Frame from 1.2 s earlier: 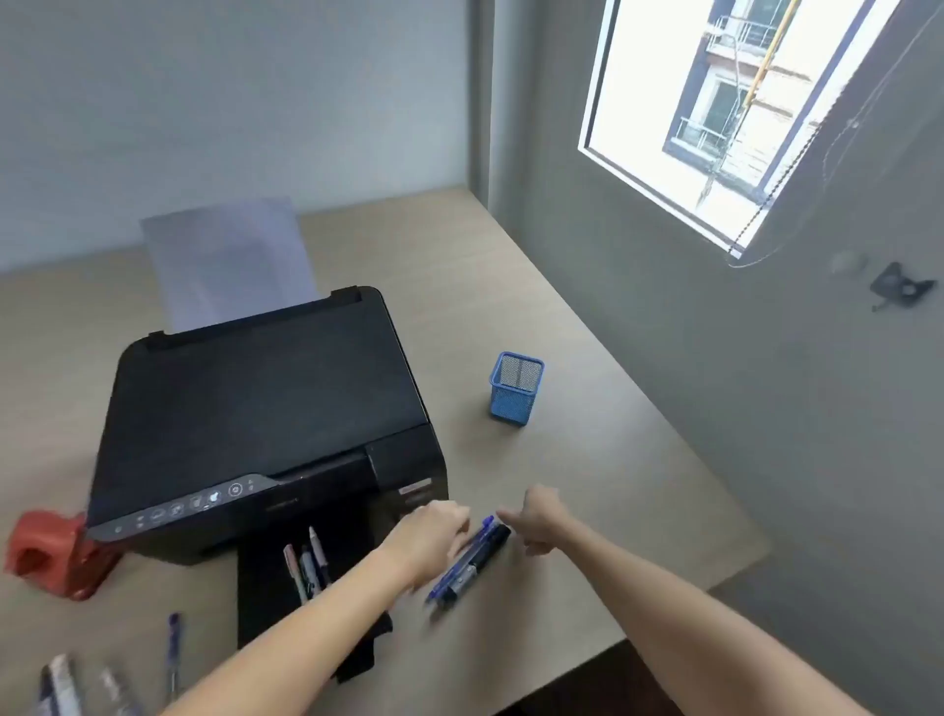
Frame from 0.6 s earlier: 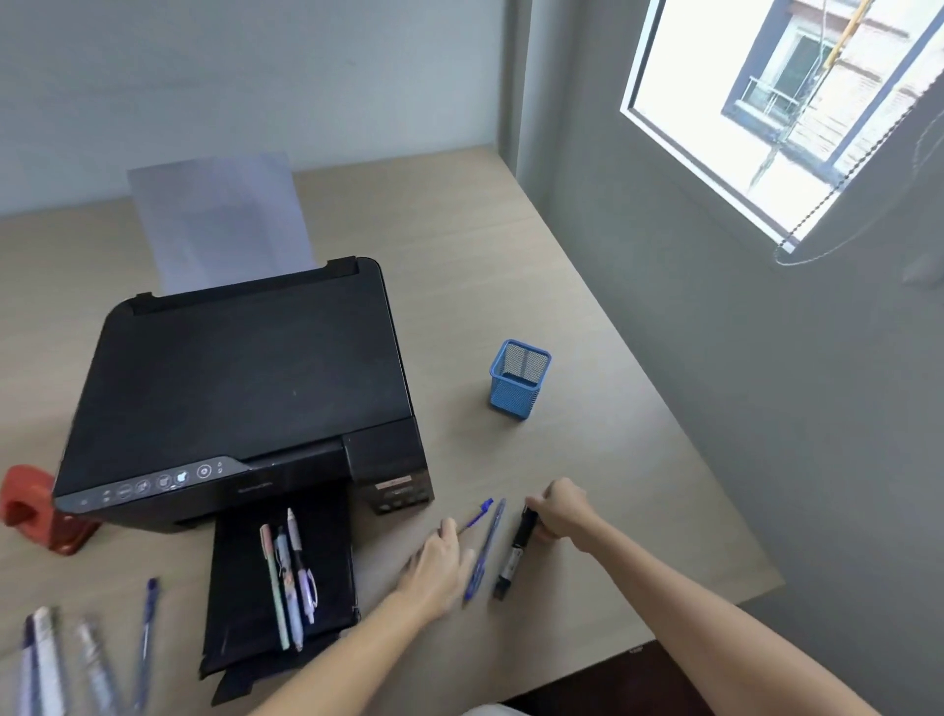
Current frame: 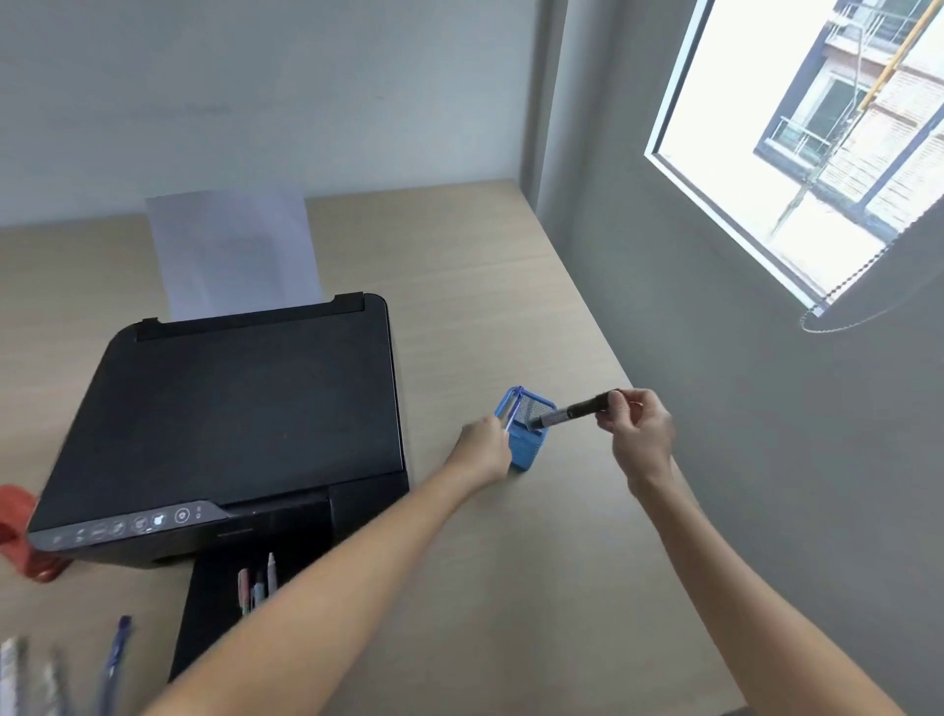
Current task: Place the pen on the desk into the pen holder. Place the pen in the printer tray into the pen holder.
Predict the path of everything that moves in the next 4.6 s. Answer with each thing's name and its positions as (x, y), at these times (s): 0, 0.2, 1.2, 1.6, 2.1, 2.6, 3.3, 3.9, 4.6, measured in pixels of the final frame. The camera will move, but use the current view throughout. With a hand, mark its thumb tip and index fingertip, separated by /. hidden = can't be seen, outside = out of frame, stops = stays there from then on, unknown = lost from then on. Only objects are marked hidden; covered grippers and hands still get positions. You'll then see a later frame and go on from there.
black marker: (574, 410) (546, 412) (539, 418) stops
pair of pink-capped and light blue pens: (251, 593) (251, 593) (251, 593) (250, 630) (335, 615) (493, 355) (505, 420) hidden hidden
white and dark pen: (271, 576) (271, 576) (271, 576) (288, 590) (485, 556) (542, 431) hidden hidden hidden
pair of blue and white markers: (9, 679) (9, 679) (9, 679) (9, 679) (9, 679) (9, 679) (9, 679) (3, 683) (46, 653)
pair of clear and blue pens: (86, 676) (86, 676) (86, 676) (86, 676) (86, 676) (86, 676) (86, 676) (86, 676) (138, 663)
left hand: (498, 431)/(497, 445) (505, 429)/(512, 425) (247, 643)/(226, 619) (239, 624)/(225, 614) (330, 624)/(340, 626) (507, 362)/(516, 361) (463, 338)/(465, 333) outside (2, 691)/outside
right hand: (614, 397)/(611, 401) (566, 399)/(565, 401) (275, 618)/(291, 609) (302, 613)/(312, 601) (509, 566)/(502, 578) (571, 425)/(560, 432) (520, 356)/(513, 356) (27, 614)/(34, 622) (118, 641)/(144, 626)

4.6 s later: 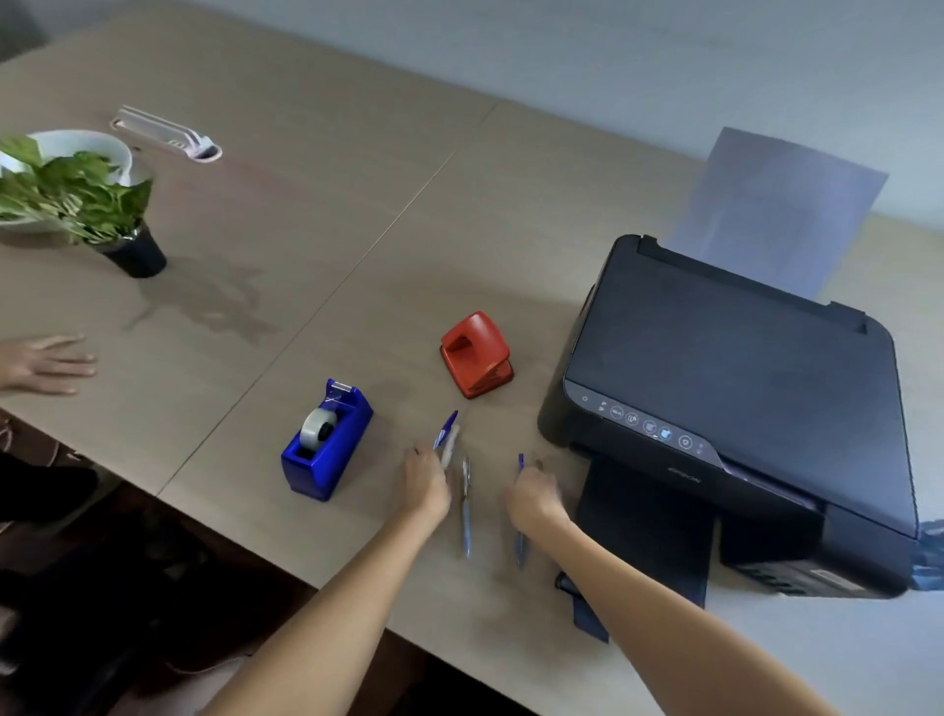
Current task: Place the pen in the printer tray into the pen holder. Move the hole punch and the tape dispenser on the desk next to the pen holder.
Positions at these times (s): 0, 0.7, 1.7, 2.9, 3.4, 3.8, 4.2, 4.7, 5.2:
pair of blue and white markers: (443, 447) (419, 411) outside outside stops
pair of clear and blue pens: (518, 508) (512, 473) outside outside stops
blue mesh pen holder: (929, 555) (929, 555) (929, 555) (919, 481) stops
red hole punch: (476, 354) (476, 354) (476, 354) (476, 354) (476, 354) (476, 354) (476, 354) (470, 356) (653, 264)
blue tape dispenser: (326, 440) (326, 440) (326, 440) (326, 440) (326, 440) (326, 440) (326, 440) (336, 441) (563, 390)
left hand: (442, 464)/(430, 456) (432, 419)/(443, 442) outside outside outside (770, 300)/(771, 315) (400, 422)/(353, 389) (345, 438)/(327, 432) (596, 393)/(536, 389)
right hand: (523, 485)/(526, 482) (512, 472)/(520, 484) outside outside outside (900, 285)/(825, 314) (516, 317)/(523, 313) (483, 354)/(485, 350) (712, 283)/(718, 279)

